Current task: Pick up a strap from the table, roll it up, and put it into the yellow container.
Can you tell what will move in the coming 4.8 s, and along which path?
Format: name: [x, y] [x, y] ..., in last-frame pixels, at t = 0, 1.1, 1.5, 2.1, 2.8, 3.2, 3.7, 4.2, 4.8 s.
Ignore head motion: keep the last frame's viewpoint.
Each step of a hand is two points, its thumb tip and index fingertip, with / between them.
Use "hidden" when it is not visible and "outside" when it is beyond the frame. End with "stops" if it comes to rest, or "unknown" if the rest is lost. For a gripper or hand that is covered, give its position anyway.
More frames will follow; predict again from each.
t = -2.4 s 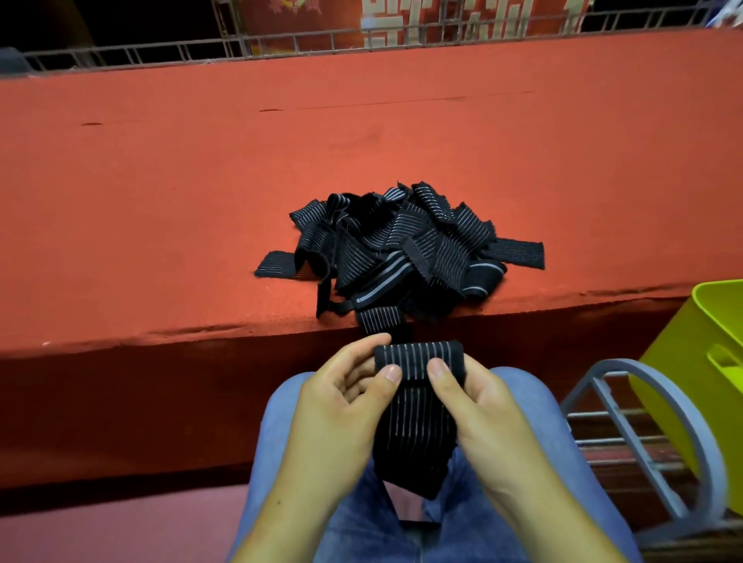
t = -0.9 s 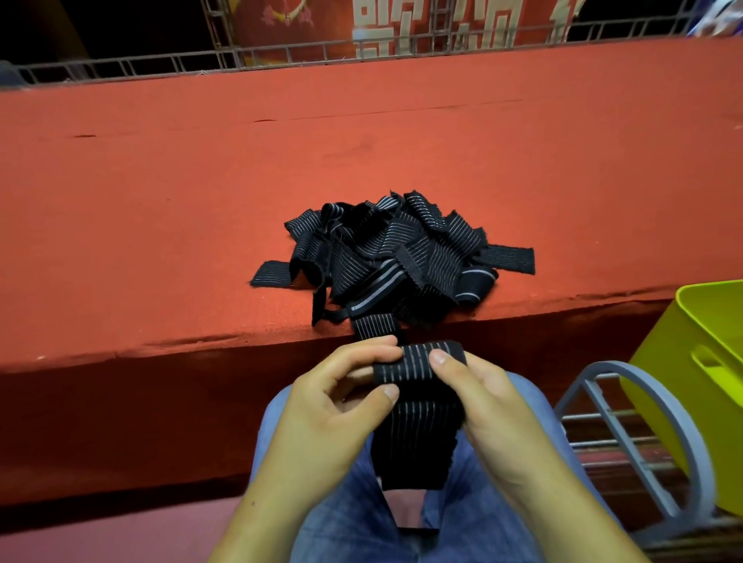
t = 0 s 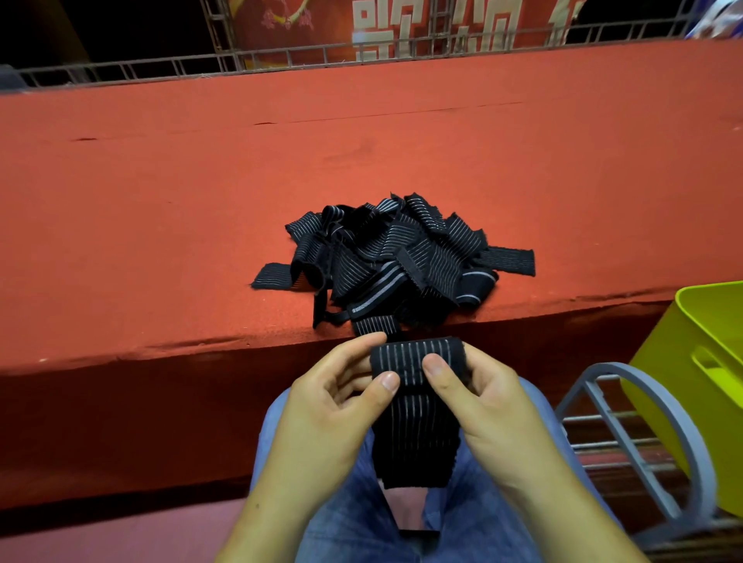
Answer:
left hand: [392, 379]/[387, 337] [384, 384]/[391, 351] [395, 388]/[392, 339] [393, 380]/[387, 339] [398, 377]/[390, 342] [396, 390]/[404, 351] [413, 394]/[408, 345] [401, 392]/[398, 350] [389, 367]/[383, 316]
right hand: [431, 361]/[410, 359] [424, 354]/[401, 359] [427, 375]/[413, 337] [425, 367]/[408, 349] [428, 364]/[402, 356] [448, 344]/[399, 354] [430, 368]/[413, 339] [423, 373]/[409, 338] [405, 366]/[395, 358]

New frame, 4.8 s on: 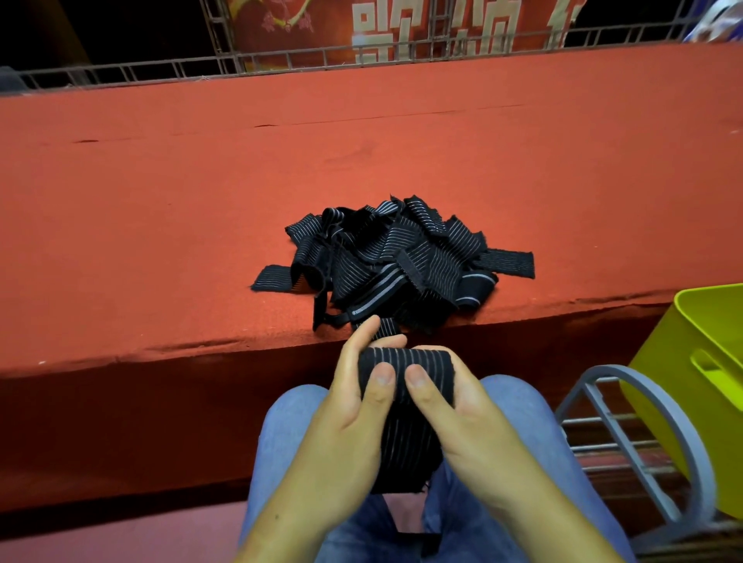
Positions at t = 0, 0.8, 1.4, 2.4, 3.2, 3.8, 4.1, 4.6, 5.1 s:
black striped elastic strap: [405, 389] [414, 385] [422, 381] [415, 386] [420, 378] [423, 379] [420, 375] [441, 363] [534, 337]
left hand: [389, 369]/[384, 318] [399, 381]/[397, 348] [398, 397]/[407, 347] [399, 382]/[393, 338] [399, 397]/[400, 350] [405, 389]/[407, 356] [407, 385]/[402, 347] [428, 373]/[426, 341] [517, 351]/[521, 310]
right hand: [405, 368]/[396, 360] [412, 353]/[402, 357] [430, 363]/[412, 352] [416, 373]/[413, 343] [442, 345]/[406, 355] [425, 371]/[415, 348] [421, 384]/[414, 345] [433, 365]/[433, 343] [524, 359]/[515, 328]

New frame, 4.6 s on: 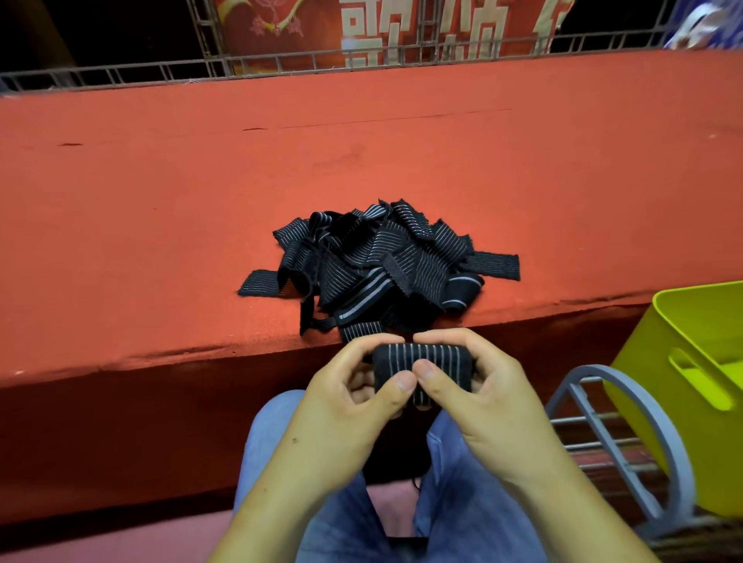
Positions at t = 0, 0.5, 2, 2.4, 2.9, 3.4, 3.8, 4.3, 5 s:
black striped elastic strap: [423, 367] [509, 340] outside outside outside outside stops
left hand: [410, 377]/[408, 344] [498, 353]/[501, 313] [707, 292]/[725, 279] outside/[742, 295] [707, 321]/outside [598, 280]/[616, 270] [434, 279]/[444, 263] [409, 296]/[407, 267] [433, 266]/[427, 256]
right hand: [415, 369]/[415, 347] [505, 361]/[496, 331] outside outside outside outside [507, 252]/[507, 259] [430, 304]/[429, 295] [435, 297]/[436, 290]

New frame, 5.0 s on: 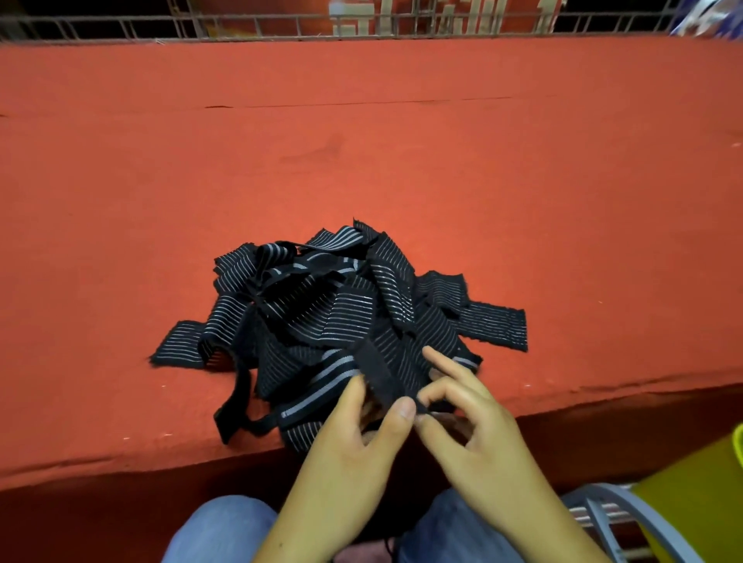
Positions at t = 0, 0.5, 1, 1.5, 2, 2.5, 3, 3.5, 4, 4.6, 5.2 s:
black striped elastic strap: [406, 362] [377, 352] [369, 373] [411, 343] [435, 356] [386, 439] [372, 528] [368, 556] [362, 553] [382, 552] [385, 537]
left hand: [411, 401]/[405, 362] [316, 375]/[347, 373] [336, 402]/[341, 362] [341, 414]/[348, 371] [356, 402]/[375, 397] [341, 482]/[366, 476] outside/[366, 558] outside outside/[340, 562] [322, 558]/[353, 540] outside
right hand: [415, 418]/[416, 419] [503, 391]/[492, 399] [384, 346]/[411, 317] [496, 295]/[483, 312] [477, 348]/[445, 350] [403, 502]/[406, 508] outside outside outside outside [423, 526]/[407, 553]

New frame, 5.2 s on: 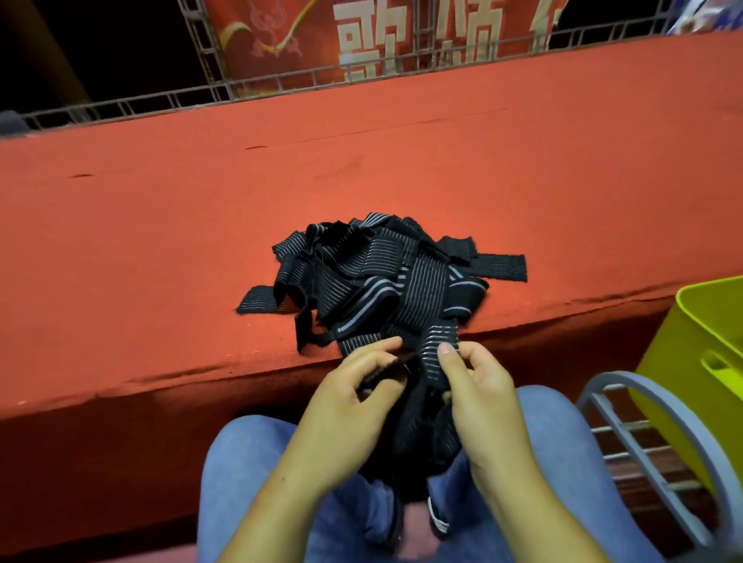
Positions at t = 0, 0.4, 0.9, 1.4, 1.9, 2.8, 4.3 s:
black striped elastic strap: [421, 395] [385, 421] [375, 409] [382, 419] [391, 424] [391, 414] [370, 412]
left hand: [400, 377]/[414, 372] [377, 377]/[397, 367] [355, 362]/[368, 366] [377, 370]/[387, 365] [379, 378]/[388, 372] [374, 377]/[384, 363] [342, 352]/[357, 346]
right hand: [442, 345]/[433, 361] [391, 354]/[365, 356] [371, 433]/[354, 388] [403, 386]/[401, 346] [412, 377]/[407, 386] [451, 373]/[444, 375] [403, 409]/[380, 408]

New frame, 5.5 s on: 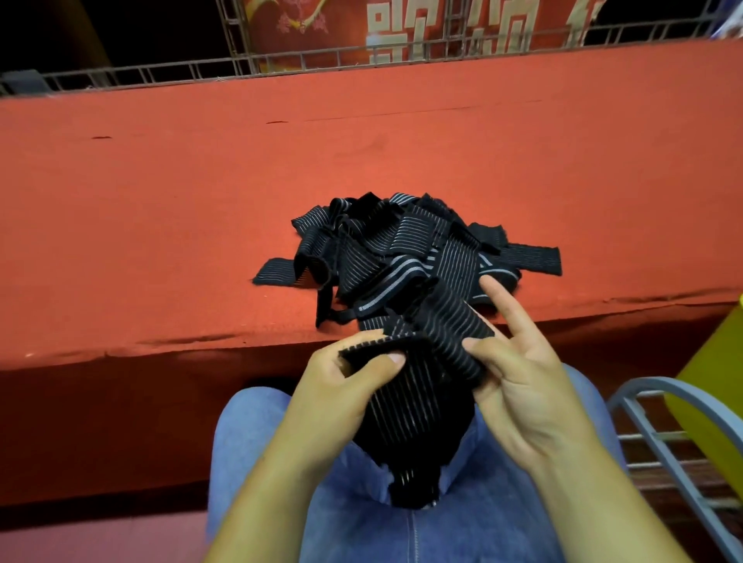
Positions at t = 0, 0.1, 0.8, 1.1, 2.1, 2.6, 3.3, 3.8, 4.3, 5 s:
black striped elastic strap: [412, 389] [416, 388] [416, 402] [417, 397] [408, 374] [412, 387] [420, 394] [420, 394] [438, 343] [450, 343]
left hand: [402, 356]/[415, 339] [407, 361]/[419, 343] [410, 353]/[418, 343] [408, 354]/[417, 340] [347, 323]/[371, 315] [371, 336]/[386, 323] [406, 337]/[427, 322] [396, 332]/[424, 327] [409, 383]/[407, 361] [392, 376]/[397, 359]
right hand: [458, 347]/[475, 275] [454, 360]/[466, 277] [444, 348]/[447, 293] [443, 340]/[415, 339] [464, 324]/[452, 314] [438, 330]/[435, 330] [443, 326]/[448, 337] [447, 328]/[441, 330] [481, 248]/[480, 254] [492, 252]/[489, 256]

